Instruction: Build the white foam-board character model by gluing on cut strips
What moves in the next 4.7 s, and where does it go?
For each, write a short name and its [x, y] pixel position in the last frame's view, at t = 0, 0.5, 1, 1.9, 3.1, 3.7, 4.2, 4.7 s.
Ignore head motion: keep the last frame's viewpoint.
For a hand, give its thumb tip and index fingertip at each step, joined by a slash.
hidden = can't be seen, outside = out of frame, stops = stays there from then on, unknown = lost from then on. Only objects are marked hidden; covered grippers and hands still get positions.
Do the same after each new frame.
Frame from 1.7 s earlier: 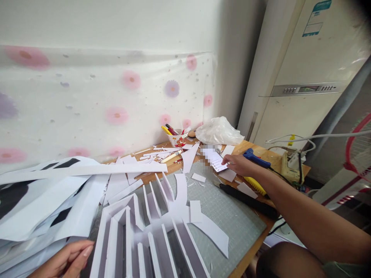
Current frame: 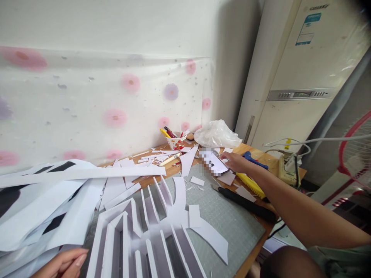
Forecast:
small white foam-board rectangle: [194, 216] [194, 216] [194, 216] [194, 216] [187, 275] outside outside outside
right hand: [228, 163]/[221, 160] [229, 166]/[223, 165] [292, 245]/[265, 232] [225, 242]/[213, 231] outside/[178, 263] outside outside outside

